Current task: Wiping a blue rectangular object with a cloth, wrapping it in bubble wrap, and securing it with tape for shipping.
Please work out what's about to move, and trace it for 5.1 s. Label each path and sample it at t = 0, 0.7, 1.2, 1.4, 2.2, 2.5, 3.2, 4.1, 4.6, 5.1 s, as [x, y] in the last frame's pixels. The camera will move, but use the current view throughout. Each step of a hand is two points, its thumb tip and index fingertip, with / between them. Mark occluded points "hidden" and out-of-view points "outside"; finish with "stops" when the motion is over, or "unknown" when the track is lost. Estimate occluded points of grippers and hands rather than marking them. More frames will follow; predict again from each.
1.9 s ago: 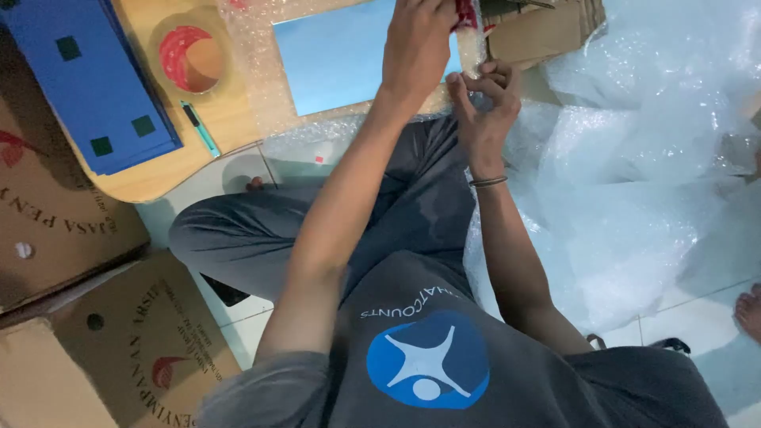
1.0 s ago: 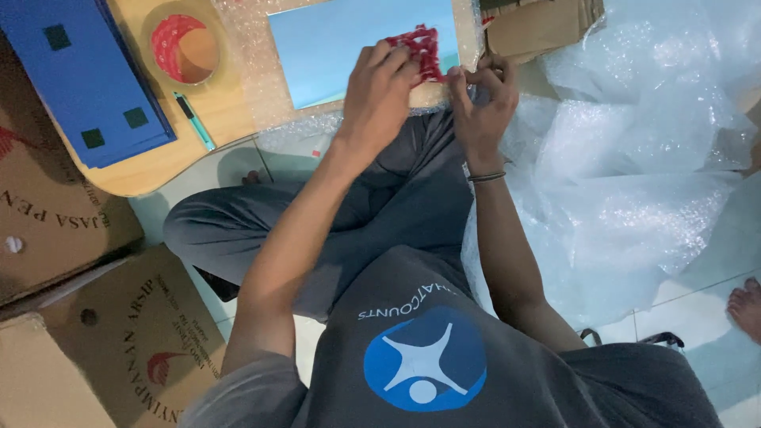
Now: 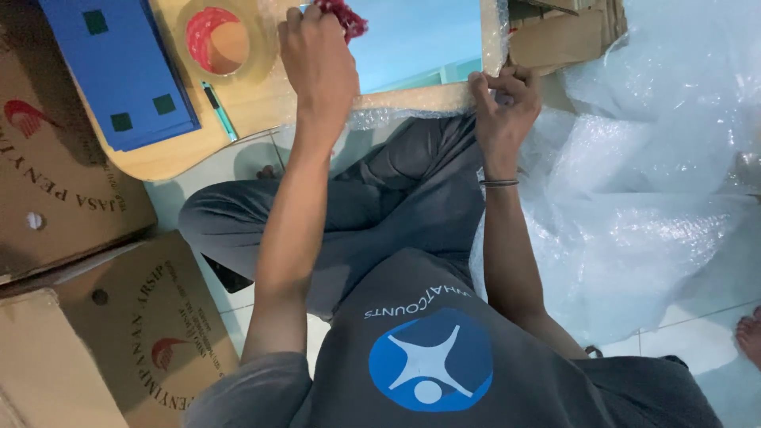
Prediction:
red and white cloth: [344, 17] [465, 28] [364, 10] [437, 9] [492, 15] [494, 22] [459, 43] [361, 5] [479, 9] [364, 24]
light blue rectangular mirror: [390, 38] [388, 42] [393, 36] [363, 37] [393, 40] [395, 44] [394, 32] [394, 36] [396, 38] [401, 36]
left hand: [332, 35]/[339, 33] [455, 61]/[460, 47] [356, 36]/[363, 22] [426, 24]/[428, 16] [471, 43]/[480, 30] [471, 43]/[481, 32] [444, 73]/[452, 66] [345, 14]/[351, 3] [467, 37]/[471, 27] [362, 44]/[370, 41]
right hand: [473, 76]/[481, 84] [471, 77]/[480, 89] [472, 74]/[481, 88] [475, 76]/[483, 88] [491, 78]/[513, 7] [487, 89]/[491, 8] [493, 85]/[504, 12] [494, 83]/outside [494, 82]/outside [496, 83]/[496, 14]

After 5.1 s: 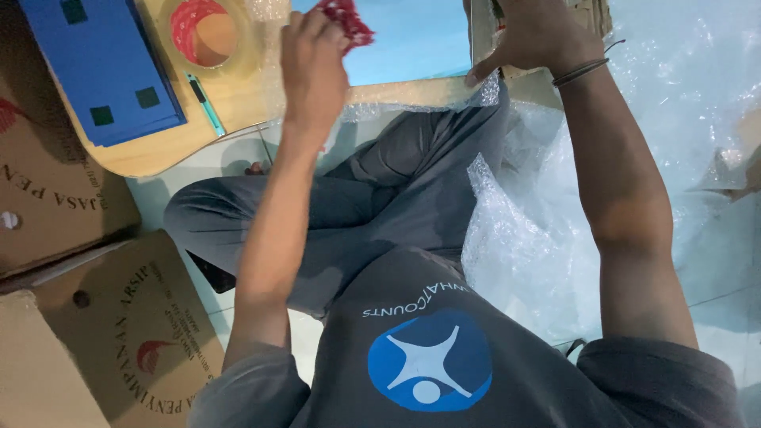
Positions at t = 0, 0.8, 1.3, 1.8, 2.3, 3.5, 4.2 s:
red and white cloth: [346, 21] [468, 19] [367, 48] [351, 17] [481, 24] hidden [391, 20]
light blue rectangular mirror: [383, 36] [377, 39] [387, 31] [383, 37] [376, 39] [417, 36] [399, 43]
left hand: [344, 42]/[352, 39] [456, 47]/[457, 40] [358, 76]/[368, 68] [345, 37]/[350, 29] [468, 57]/[471, 44] outside [384, 46]/[399, 33]
right hand: [477, 85]/[476, 17] [471, 84]/[474, 10] [476, 85]/[474, 12] [479, 87]/[477, 21] [475, 70]/[477, 7] [482, 89]/[481, 20] [476, 78]/[489, 1]

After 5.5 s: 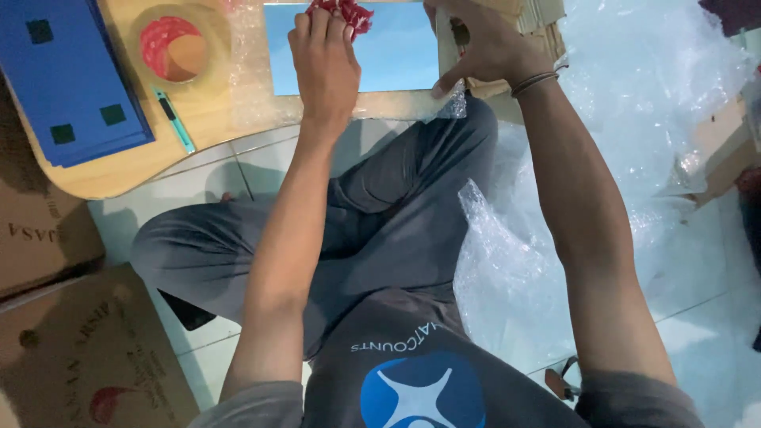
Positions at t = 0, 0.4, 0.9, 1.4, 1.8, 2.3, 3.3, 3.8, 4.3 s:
red and white cloth: [346, 14] [337, 10] outside outside outside outside outside [402, 20] [298, 9]
light blue rectangular mirror: [366, 49] [358, 44] [356, 33] [358, 29] [354, 30] [358, 21] [386, 24] [338, 20] [348, 25]
left hand: [349, 29]/[348, 20] [342, 24]/[339, 20] [338, 8]/outside [338, 16]/[337, 7] [334, 14]/[336, 5] [342, 8]/outside [372, 13]/outside [399, 54]/[402, 41] [301, 45]/[302, 38]
right hand: [443, 96]/[432, 21] [443, 88]/outside [451, 83]/outside [453, 74]/outside [454, 80]/outside [459, 71]/outside [459, 77]/outside stops

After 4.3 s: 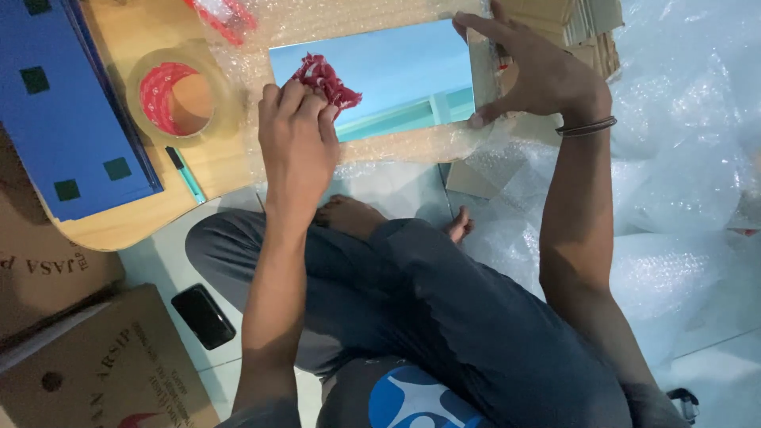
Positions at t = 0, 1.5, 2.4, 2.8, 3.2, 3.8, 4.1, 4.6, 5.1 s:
red and white cloth: [326, 82] [474, 37] [467, 72] [387, 81] [338, 88] [481, 63] [461, 79] [334, 71] [413, 26]
light blue rectangular mirror: [373, 83] [372, 78] [373, 72] [396, 65] [378, 72] [378, 72] [374, 76] [378, 73] [412, 72]
clear bubble wrap sheet: [380, 150] [380, 150] [380, 150] [415, 142] [406, 144] [388, 149] [377, 155] [407, 149] [416, 145]
left hand: [328, 113]/[330, 108] [464, 63]/[465, 55] [457, 104]/[467, 88] [382, 109]/[390, 104] [333, 116]/[337, 112] [468, 90]/[476, 81] [456, 103]/[460, 98] [331, 100]/[334, 92] [410, 46]/[410, 36]
right hand: [483, 128]/[462, 22] [475, 125]/[485, 23] [482, 112]/[477, 100] [481, 113]/[476, 102] stops

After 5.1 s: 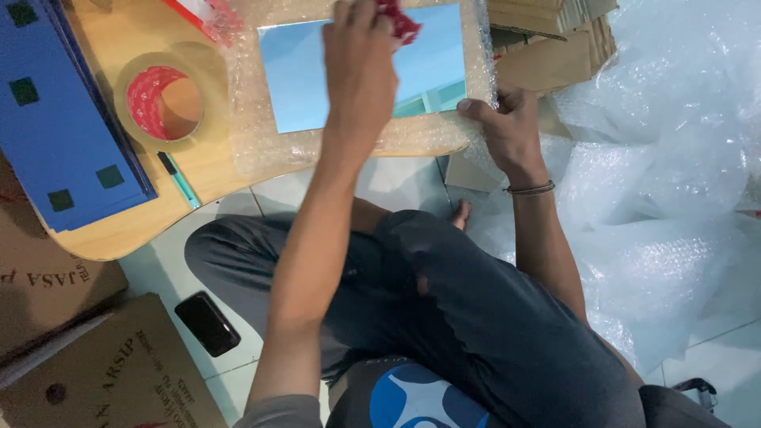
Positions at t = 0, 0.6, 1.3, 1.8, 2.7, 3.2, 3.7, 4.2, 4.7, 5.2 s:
red and white cloth: [396, 20] [416, 27] [395, 34] [298, 75] [429, 40] [456, 47] [452, 50] [403, 84] [313, 95] [338, 46]
light blue rectangular mirror: [398, 67] [335, 86] [392, 80] [361, 79] [352, 84] [359, 84] [356, 86] [343, 82] [364, 86] [366, 76]
clear bubble wrap sheet: [394, 136] [392, 147] [385, 151] [373, 153] [330, 170] [340, 168] [336, 173] [408, 142] [375, 157] [374, 146]
left hand: [395, 40]/[393, 30] [417, 50]/[412, 44] [389, 53]/[390, 39] [307, 103]/[304, 92] [420, 71]/[425, 51] [441, 77]/[449, 54] [443, 76]/[447, 64] [393, 118]/[405, 97] [314, 126]/[316, 111] [344, 67]/[336, 63]

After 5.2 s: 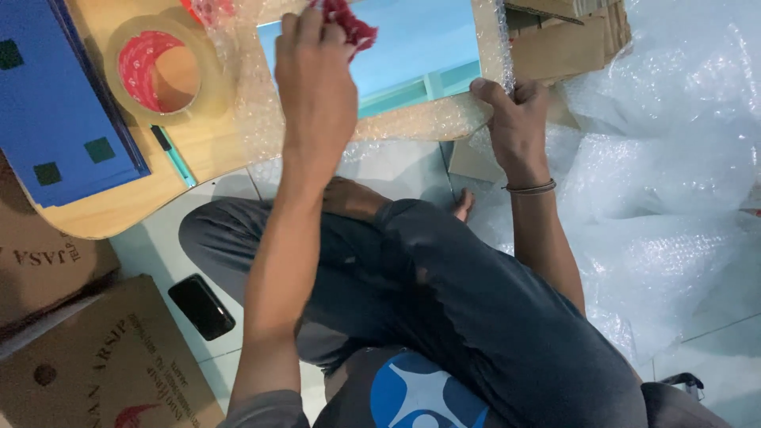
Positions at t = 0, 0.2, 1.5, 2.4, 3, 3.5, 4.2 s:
red and white cloth: [346, 23] [412, 14] [323, 25] [386, 22] [304, 49] [233, 134] hidden
light blue rectangular mirror: [373, 57] [333, 68] [381, 55] [385, 62] [377, 61] stops
clear bubble wrap sheet: [380, 131] [407, 122] [391, 129] stops
left hand: [351, 46]/[343, 42] [407, 29]/[405, 24] [321, 50]/[324, 47] [380, 44]/[383, 40] [306, 78]/[308, 74] [235, 157]/[226, 141] [108, 28]/[82, 10]
right hand: [482, 89]/[475, 81] [481, 90]/[472, 85] [458, 87]/[468, 70] stops

